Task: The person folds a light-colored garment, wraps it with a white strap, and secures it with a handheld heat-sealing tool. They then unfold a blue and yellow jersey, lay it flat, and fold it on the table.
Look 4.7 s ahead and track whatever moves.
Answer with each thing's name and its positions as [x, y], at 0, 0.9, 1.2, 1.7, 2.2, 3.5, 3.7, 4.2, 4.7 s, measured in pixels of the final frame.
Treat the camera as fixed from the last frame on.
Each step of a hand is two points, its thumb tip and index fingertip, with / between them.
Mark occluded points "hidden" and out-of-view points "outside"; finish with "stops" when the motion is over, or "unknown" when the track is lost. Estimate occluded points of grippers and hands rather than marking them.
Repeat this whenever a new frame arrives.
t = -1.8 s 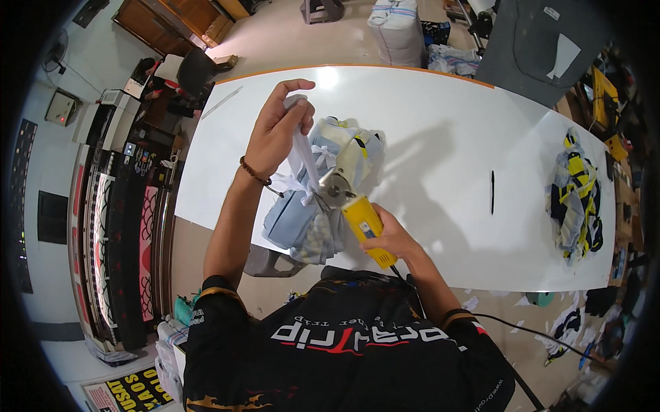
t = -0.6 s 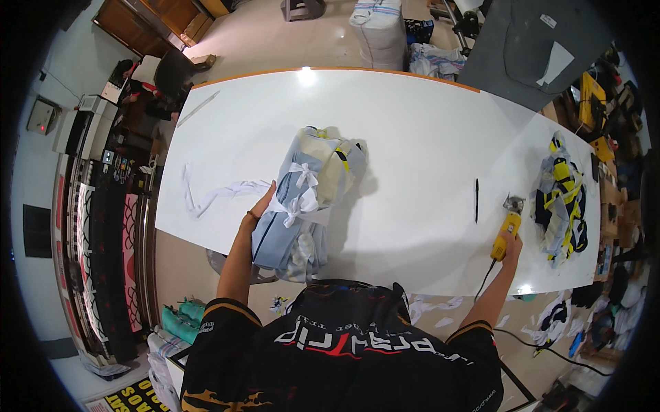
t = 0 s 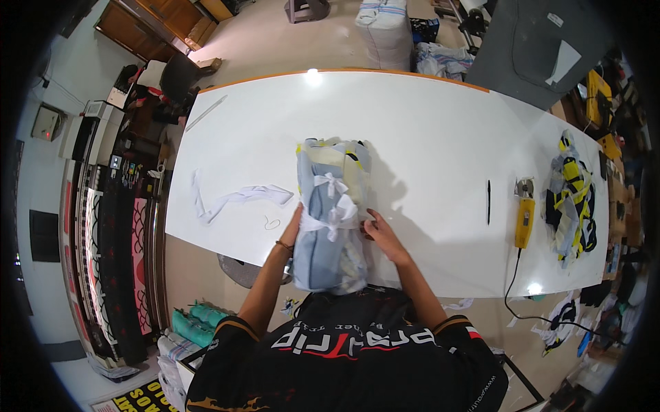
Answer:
tied light blue fabric bundle: [331, 214] [313, 201] [327, 222] [330, 213] [253, 187] [212, 294] [196, 338] [212, 386] [210, 401]
long white fabric strip: [231, 198] [231, 198] [231, 198] [248, 226] [262, 229] hidden hidden hidden hidden
left hand: [298, 202]/[312, 201] [304, 194]/[321, 192] [313, 197]/[312, 190] [265, 233]/[265, 234] [272, 213]/[268, 198] [206, 339]/[211, 327] [190, 359]/[185, 356] [205, 405]/[213, 410] outside
right hand: [366, 222]/[366, 212] [364, 202]/[358, 179] [358, 295]/[347, 252] [363, 298]/[352, 256] [274, 209]/[273, 197] [211, 293]/[220, 293] [189, 333]/[199, 334] [203, 392]/[198, 381] [213, 405]/[206, 394]

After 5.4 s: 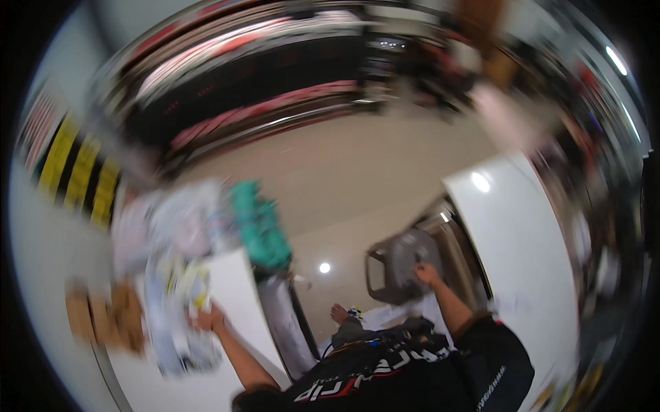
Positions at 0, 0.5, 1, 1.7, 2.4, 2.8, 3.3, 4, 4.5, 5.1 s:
long white fabric strip: hidden [505, 297] [501, 350] [489, 402] [521, 402] [482, 371] hidden hidden hidden hidden
left hand: [210, 301]/[196, 303] [447, 260]/[452, 252] [491, 356]/[495, 359] [500, 400]/[498, 404] [531, 398]/[529, 400] [480, 382]/[478, 376] outside outside [550, 401]/[546, 389] [546, 397]/[552, 386]
right hand: [410, 270]/[412, 270] [425, 353]/[425, 352] [439, 401]/[434, 398] [481, 399]/[479, 399] [516, 403]/[516, 397] outside outside outside outside outside

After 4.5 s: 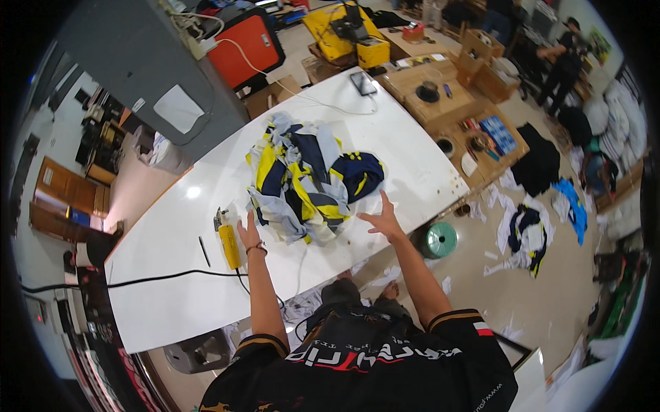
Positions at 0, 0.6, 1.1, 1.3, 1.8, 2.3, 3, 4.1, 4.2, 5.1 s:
heap of navy and yellow jersey pieces: [307, 179] [313, 182] [341, 207] [337, 212] [344, 217] [388, 266] [378, 335] [348, 343] [339, 352] [244, 383]
left hand: [251, 211]/[242, 222] [302, 164]/[290, 153] [306, 190]/[303, 183] [267, 218]/[254, 238] [324, 223]/[316, 220] [382, 291]/[376, 279] [377, 358]/[369, 346] [363, 351]/[355, 339] [356, 357]/[348, 345] [253, 390]/[251, 381]
right hand: [358, 216]/[382, 189] [328, 219]/[327, 203] [353, 179]/[355, 153] [363, 178]/[378, 149] [345, 212]/[343, 214] [403, 266]/[402, 269] [382, 314]/[383, 307] [348, 322]/[355, 325] [334, 333]/[341, 336] [250, 364]/[256, 367]

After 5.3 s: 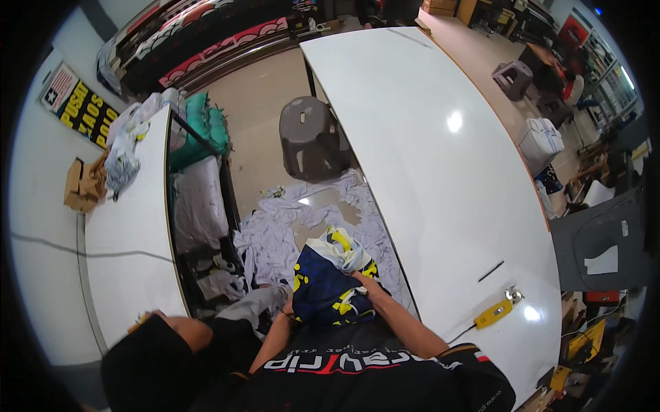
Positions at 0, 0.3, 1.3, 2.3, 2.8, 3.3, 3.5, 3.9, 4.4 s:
heap of navy and yellow jersey pieces: [333, 278] [344, 204] [365, 45] [372, 31] [402, 36] stops
navy and yellow jersey panel: hidden hidden [365, 30] outside [459, 8] [529, 75] [532, 77] [542, 91] [536, 93]
left hand: [321, 290]/[327, 277] [330, 219]/[337, 211] [359, 53]/[358, 49] outside outside [555, 45]/[555, 53] [548, 38]/[546, 46] [521, 124]/[526, 115] [516, 33]/[522, 20]
right hand: [350, 273]/[342, 273] [361, 211]/[354, 211] [395, 127]/[399, 127] [388, 44]/[400, 39] [415, 166]/[416, 146] [511, 86]/[531, 90] [551, 91]/[545, 95] [567, 45]/[561, 54] unknown

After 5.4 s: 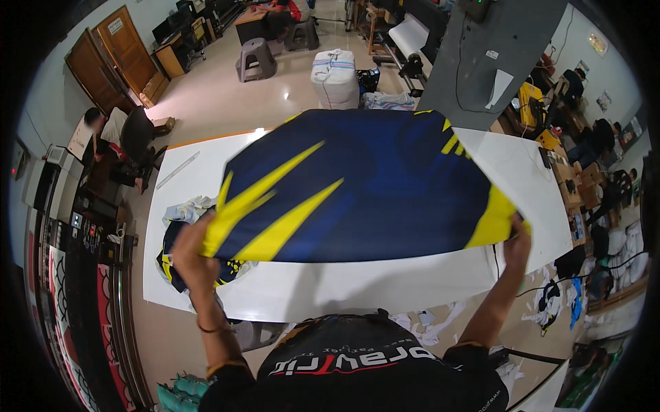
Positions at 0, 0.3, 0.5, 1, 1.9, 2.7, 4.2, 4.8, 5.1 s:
navy and yellow jersey panel: [361, 191] [351, 193] [351, 207] [349, 224] [360, 300] stops
navy and yellow jersey panel: hidden hidden hidden [228, 235] [166, 223] [254, 187] [343, 157] [353, 149] [353, 169]
left hand: [204, 243]/[209, 214] [259, 267]/[261, 246] [278, 280]/[278, 266] [280, 298]/[279, 291] [119, 179]/[125, 175] [64, 130]/[80, 84] [204, 104]/[201, 75] [159, 95]/[164, 47] [198, 95]/[197, 78]
right hand: [514, 217]/[516, 207] [454, 243]/[454, 243] [442, 258]/[442, 259] [450, 279]/[455, 275] [277, 244]/[277, 236] [405, 61]/[380, 9] unknown

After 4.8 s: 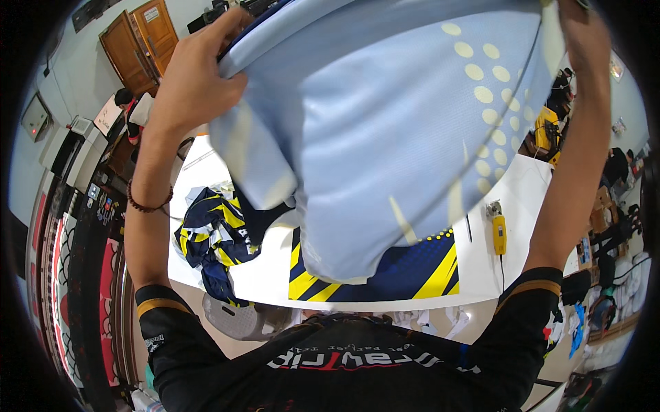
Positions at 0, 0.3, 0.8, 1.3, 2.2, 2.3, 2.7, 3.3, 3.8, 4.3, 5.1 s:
navy and yellow jersey panel: [382, 134] [376, 162] [346, 100] [371, 165] [374, 211] [373, 211] [373, 219] [372, 217] [371, 192] [378, 97] [372, 203]
left hand: [239, 62]/[249, 27] [252, 79]/[252, 65] [243, 29]/[245, 16] [276, 214]/[288, 201] [296, 268]/[291, 271] [298, 273]/[293, 273] [300, 282]/[300, 269] [305, 271]/[308, 261] [299, 171]/[298, 171] [235, 61]/[242, 54] [295, 248]/[288, 243]

